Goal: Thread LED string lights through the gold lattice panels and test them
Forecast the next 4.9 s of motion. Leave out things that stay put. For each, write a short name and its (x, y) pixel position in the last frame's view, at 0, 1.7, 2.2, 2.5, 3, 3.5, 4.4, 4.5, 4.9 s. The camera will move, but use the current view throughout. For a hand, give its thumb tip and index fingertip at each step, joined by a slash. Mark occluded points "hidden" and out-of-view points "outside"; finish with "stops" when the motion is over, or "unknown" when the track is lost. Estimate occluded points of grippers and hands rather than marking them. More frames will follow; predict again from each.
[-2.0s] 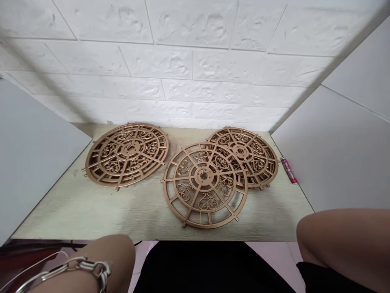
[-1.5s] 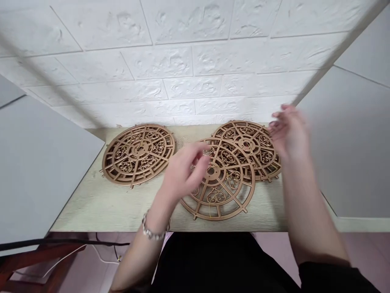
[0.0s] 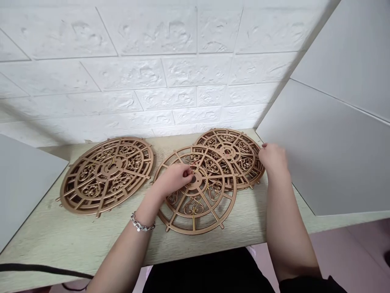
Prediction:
red battery stick: hidden (170, 148) (172, 150) (173, 148) (172, 150) (166, 151) (189, 141) (190, 143) (185, 149)
round gold lattice panel: (195, 187) (195, 187) (195, 187) (195, 187) (195, 187) (192, 192) (185, 168) stops
thin LED string light wire: hidden hidden hidden hidden hidden hidden (198, 133) (197, 135) (190, 138)
left hand: (192, 175)/(188, 180) (164, 145)/(172, 142) (166, 145)/(173, 146) (165, 145)/(173, 147) (166, 146)/(172, 148) (159, 144)/(166, 148) (185, 136)/(190, 139) (183, 137)/(188, 140) (181, 138)/(183, 146)
right hand: (262, 151)/(260, 147) (257, 90)/(222, 81) unknown

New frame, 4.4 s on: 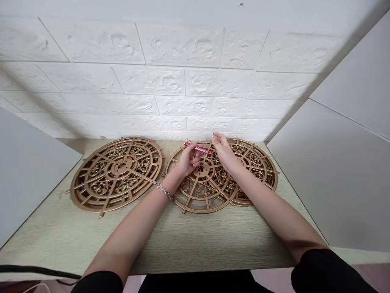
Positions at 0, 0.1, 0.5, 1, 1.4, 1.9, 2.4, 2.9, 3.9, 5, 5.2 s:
red battery stick: (198, 148) (198, 150) (193, 156) (202, 165) (203, 168) (203, 168) (191, 157) (197, 159) (194, 176) (187, 170) (187, 168)
thin LED string light wire: (211, 142) (210, 144) (203, 147) (202, 149) (204, 152) (204, 154) (212, 147) (206, 159) (205, 164) (202, 166) (202, 166)
left hand: (199, 144)/(203, 148) (197, 145)/(201, 148) (193, 146)/(196, 154) (202, 161)/(206, 167) (204, 168)/(205, 172) (206, 167)/(207, 171) (195, 148)/(198, 144) (195, 160)/(201, 157) (197, 156)/(198, 172) (201, 162)/(200, 165) (202, 164)/(200, 167)
right hand: (213, 140)/(212, 135) (213, 143)/(212, 139) (204, 151)/(204, 147) (208, 148)/(202, 152) (205, 153)/(199, 154) (204, 155)/(200, 154) (213, 147)/(210, 149) (210, 157)/(207, 158) (206, 163)/(207, 163) (202, 169)/(201, 169) (202, 170)/(201, 171)

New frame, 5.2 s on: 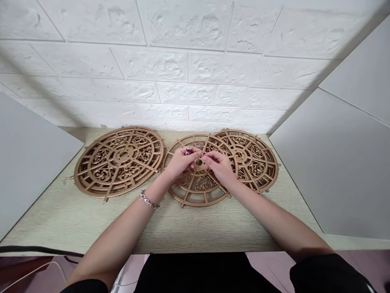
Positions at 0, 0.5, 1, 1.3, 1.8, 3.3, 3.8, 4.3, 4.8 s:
thin LED string light wire: (203, 155) (202, 157) (202, 158) (202, 159) (202, 158) (202, 158) (202, 160) stops
left hand: (203, 153)/(201, 155) (201, 159)/(199, 157) (202, 157)/(199, 162) (201, 157)/(198, 161) (202, 158)/(200, 159) (202, 160)/(200, 161) (202, 163)/(199, 163) (199, 164)/(199, 164) (196, 165)/(199, 165)

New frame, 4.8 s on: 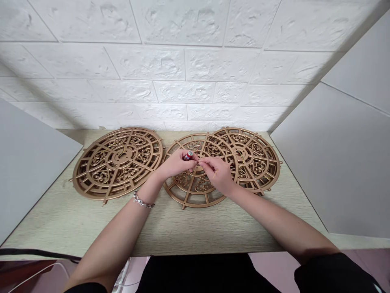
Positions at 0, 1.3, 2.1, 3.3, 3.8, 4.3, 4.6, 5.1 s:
red battery stick: (188, 156) (183, 154) (187, 156) (187, 161) (177, 158) (181, 159) (181, 160) (183, 164)
thin LED string light wire: (199, 162) (199, 161) (199, 161) (198, 162) (195, 154) (195, 153) (196, 152) (199, 154)
left hand: (195, 165)/(198, 166) (197, 163)/(197, 162) (198, 166)/(197, 165) (198, 165)/(195, 167) (190, 151)/(190, 153) (192, 152)/(195, 149) (193, 153)/(197, 150) (197, 154)/(200, 154)
right hand: (202, 163)/(197, 165) (202, 163)/(198, 165) (202, 163)/(197, 165) (202, 164)/(197, 164) (228, 129)/(229, 131) (235, 129)/(245, 114) (199, 159)/(195, 155) (199, 162)/(196, 165)

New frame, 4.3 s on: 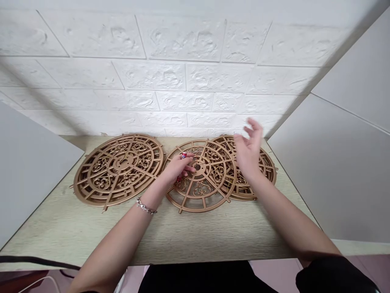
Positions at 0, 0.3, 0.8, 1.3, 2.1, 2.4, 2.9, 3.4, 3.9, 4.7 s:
red battery stick: (182, 165) (182, 166) (184, 169) (183, 168) (182, 167) (191, 164) (196, 170) (190, 162) (186, 161) (186, 167)
thin LED string light wire: (195, 159) (196, 158) (199, 160) (198, 160) (201, 159) (202, 158) (207, 159) (205, 163) (201, 159) (200, 159)
left hand: (193, 158)/(195, 155) (194, 159)/(197, 156) (197, 160)/(200, 160) (198, 159)/(200, 160) (197, 161)/(202, 160) (201, 166)/(208, 162) (201, 171)/(211, 169) (205, 164)/(203, 163) (200, 157)/(198, 161) (201, 156)/(197, 159)
right hand: (233, 136)/(242, 122) (199, 165)/(195, 161) (199, 168)/(196, 171) (198, 170)/(195, 172) (202, 160)/(200, 167) (204, 158)/(199, 158) (208, 158)/(209, 168) (202, 165)/(208, 175) (203, 159)/(201, 166) (197, 162)/(194, 166)

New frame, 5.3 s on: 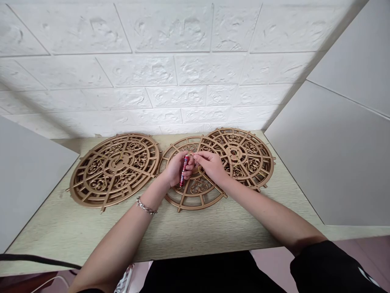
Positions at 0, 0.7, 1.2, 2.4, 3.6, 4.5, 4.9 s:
red battery stick: (184, 171) (182, 174) (182, 174) (180, 173) (176, 165) stops
thin LED string light wire: (193, 155) (191, 159) (190, 159) (193, 159) (184, 174) (188, 165) (188, 165)
left hand: (189, 151)/(188, 163) (192, 153)/(184, 167) (191, 155)/(184, 167) (187, 158)/(181, 165) (177, 150)/(173, 155) stops
right hand: (194, 156)/(191, 160) (193, 160)/(190, 162) (193, 160)/(191, 164) (195, 157)/(194, 158) (182, 179)/(185, 181) (182, 179)/(188, 182) (183, 180)/(189, 182)

